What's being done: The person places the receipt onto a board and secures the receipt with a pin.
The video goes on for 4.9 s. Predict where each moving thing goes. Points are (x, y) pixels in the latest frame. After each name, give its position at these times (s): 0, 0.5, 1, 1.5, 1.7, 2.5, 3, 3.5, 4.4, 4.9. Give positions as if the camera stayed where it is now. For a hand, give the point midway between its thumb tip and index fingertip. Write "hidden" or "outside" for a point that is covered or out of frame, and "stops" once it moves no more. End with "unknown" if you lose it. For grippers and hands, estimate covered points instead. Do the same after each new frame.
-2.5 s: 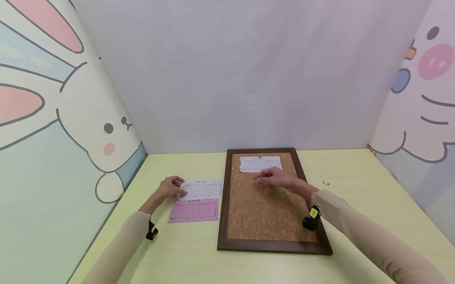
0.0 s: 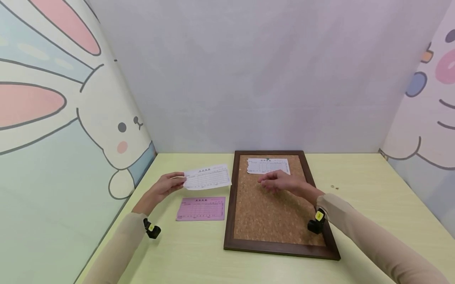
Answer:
white receipt: (208, 177) (213, 178) (219, 179) (225, 181) (227, 182) (230, 182) (232, 183) (237, 182) (249, 180) (256, 180)
left hand: (183, 180) (188, 180) (195, 179) (200, 180) (203, 180) (205, 181) (208, 183) (213, 182) (226, 179) (232, 180)
right hand: (262, 184) (261, 185) (253, 184) (252, 182) (252, 182) (254, 183) (256, 183) (261, 182) (274, 181) (281, 181)

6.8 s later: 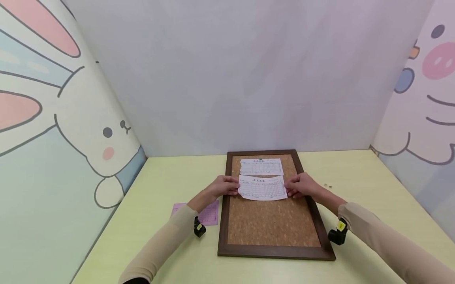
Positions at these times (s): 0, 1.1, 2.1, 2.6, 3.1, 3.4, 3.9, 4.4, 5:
orange push pin: (330, 186) (330, 186) (330, 186) (330, 186) (330, 186) (329, 188) (329, 190) (328, 189) (307, 181)
right hand: (286, 190) (288, 192) (314, 178) (329, 178) (334, 187) (334, 191) (333, 191) (331, 191) (311, 184)

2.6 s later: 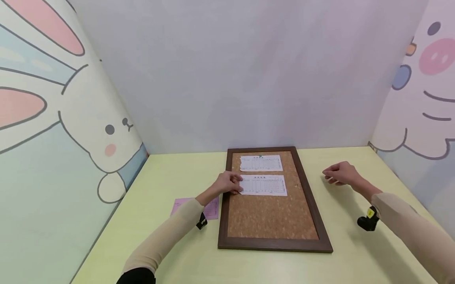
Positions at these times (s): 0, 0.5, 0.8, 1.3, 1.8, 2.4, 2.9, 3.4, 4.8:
orange push pin: (328, 182) (328, 182) (327, 184) (327, 185) (327, 184) (306, 177) (280, 173) (271, 173) (262, 175)
right hand: (328, 174) (332, 183) (332, 186) (331, 187) (330, 187) (309, 180) (284, 176) (274, 176) (264, 178)

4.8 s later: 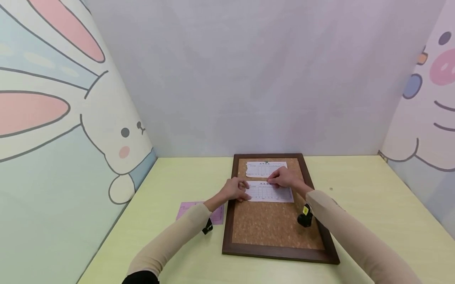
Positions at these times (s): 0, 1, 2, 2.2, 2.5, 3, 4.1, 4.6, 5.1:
left hand: (250, 196) (250, 195) (249, 195) (249, 195) (249, 195) (247, 193) (210, 204) (180, 204) (173, 210)
right hand: (270, 184) (271, 184) (271, 183) (271, 184) (271, 183) (273, 181) (272, 191) (262, 195) (251, 200)

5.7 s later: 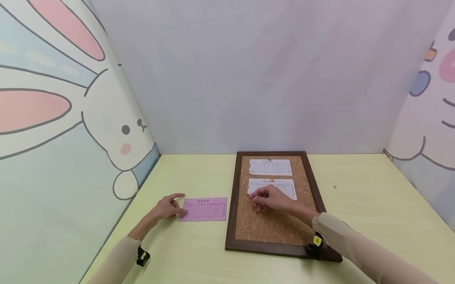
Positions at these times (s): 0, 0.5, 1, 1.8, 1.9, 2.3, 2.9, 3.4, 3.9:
pink receipt: (203, 209) (203, 211) (205, 214) (205, 211) (203, 211) (199, 210) (205, 200) (209, 204) (214, 208)
left hand: (183, 208) (184, 210) (184, 211) (179, 208) (178, 209) (174, 210) (180, 208) (184, 211) (189, 212)
right hand: (252, 201) (250, 201) (247, 201) (241, 205) (241, 204) (240, 204) (233, 203) (232, 203) (238, 205)

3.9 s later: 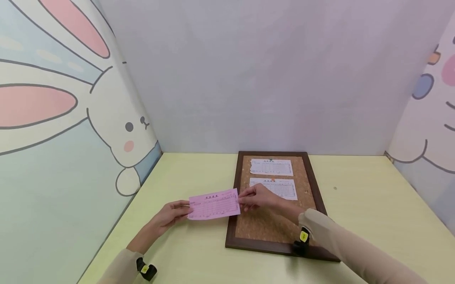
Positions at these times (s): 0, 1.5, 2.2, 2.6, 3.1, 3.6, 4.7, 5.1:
pink receipt: (215, 204) (238, 200) (252, 203) (260, 205) (269, 210) (273, 212) (275, 216) (274, 216)
left hand: (190, 210) (212, 205) (227, 207) (234, 208) (242, 210) (246, 213) stops
right hand: (238, 203) (262, 200) (277, 206) (285, 208) (296, 213) (300, 216) (302, 221) (302, 221)

